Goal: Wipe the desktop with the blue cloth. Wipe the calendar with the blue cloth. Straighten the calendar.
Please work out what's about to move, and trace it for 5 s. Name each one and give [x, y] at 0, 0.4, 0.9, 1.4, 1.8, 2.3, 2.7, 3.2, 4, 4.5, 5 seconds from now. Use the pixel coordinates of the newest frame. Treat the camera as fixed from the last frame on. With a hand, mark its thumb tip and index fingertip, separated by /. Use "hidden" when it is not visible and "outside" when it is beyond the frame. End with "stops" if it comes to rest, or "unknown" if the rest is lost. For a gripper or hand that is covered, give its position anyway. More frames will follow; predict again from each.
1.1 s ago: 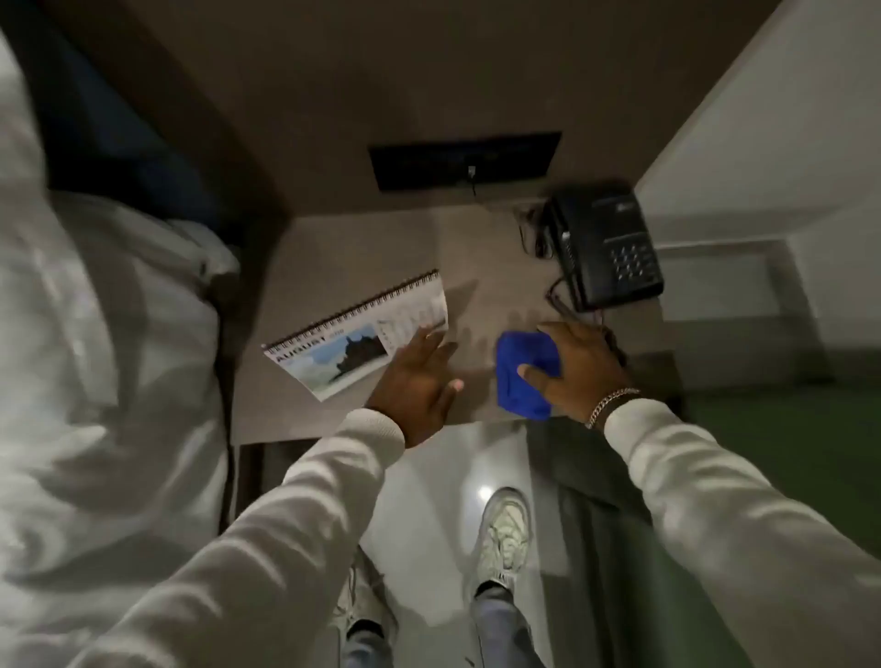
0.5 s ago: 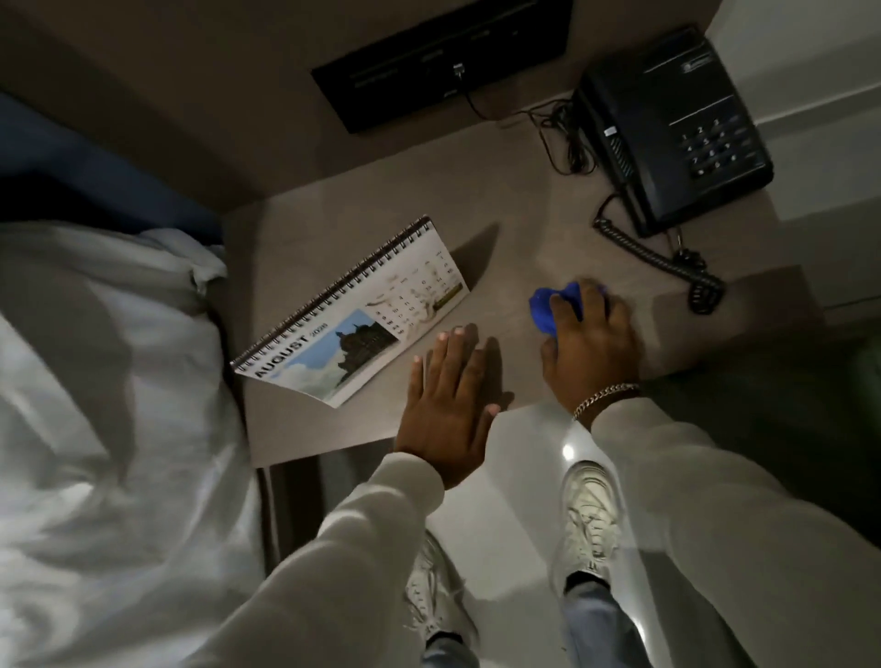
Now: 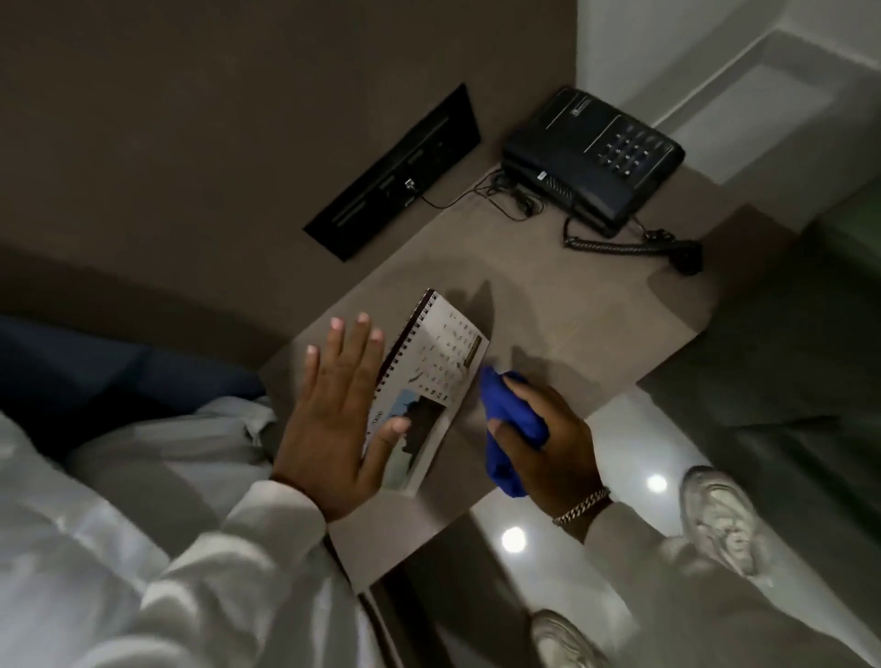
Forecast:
blue cloth: [511, 428] [451, 424] [416, 418] [416, 398] [425, 409] [433, 386] [437, 403] [434, 411] [447, 365] [455, 451] [569, 319]
spiral-bound desk calendar: [421, 393] [412, 392] [416, 391] [417, 391] [417, 394] [418, 394] [420, 396] [422, 397] [403, 392] [415, 386] [403, 391]
left hand: [402, 406]/[375, 329] [402, 429]/[388, 336] [406, 441]/[398, 341] [410, 438]/[399, 341] [414, 437]/[399, 340] [411, 437]/[399, 342] [411, 435]/[402, 342] [410, 436]/[404, 343] [405, 436]/[392, 348] [408, 430]/[392, 343] [404, 414]/[355, 366]
right hand: [494, 420]/[498, 380] [441, 416]/[462, 378] [391, 426]/[414, 388] [396, 403]/[416, 368] [404, 413]/[423, 379] [413, 384]/[439, 351] [418, 404]/[438, 369] [418, 407]/[440, 375] [445, 362]/[467, 336] [453, 437]/[458, 405] [562, 364]/[559, 298]

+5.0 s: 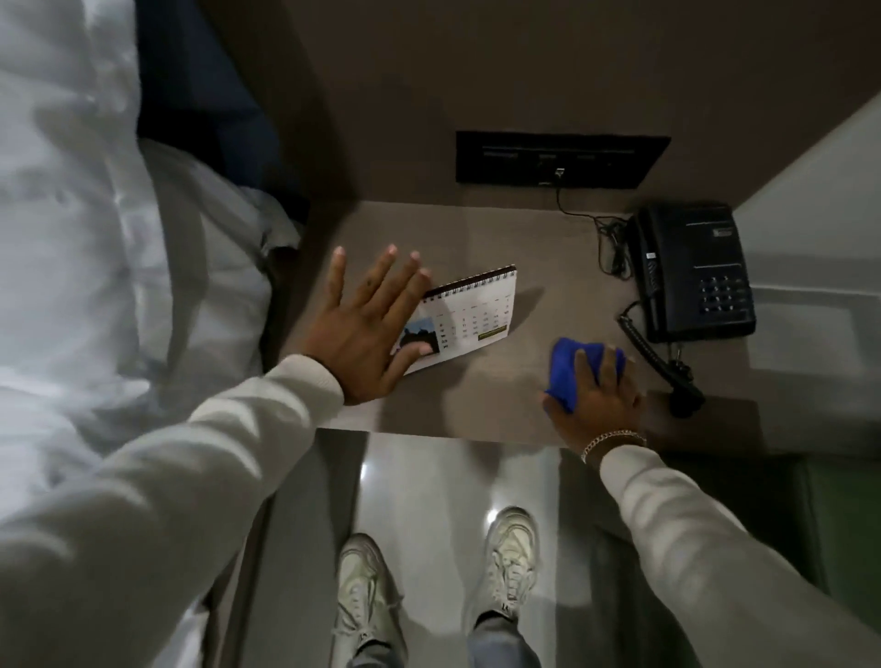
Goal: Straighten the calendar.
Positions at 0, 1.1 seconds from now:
blue cloth: [582, 373] [558, 379]
spiral-bound desk calendar: [438, 324] [408, 207]
left hand: [427, 340]/[418, 275] [302, 144]/[346, 181]
right hand: [547, 397]/[584, 352] [465, 184]/[520, 158]

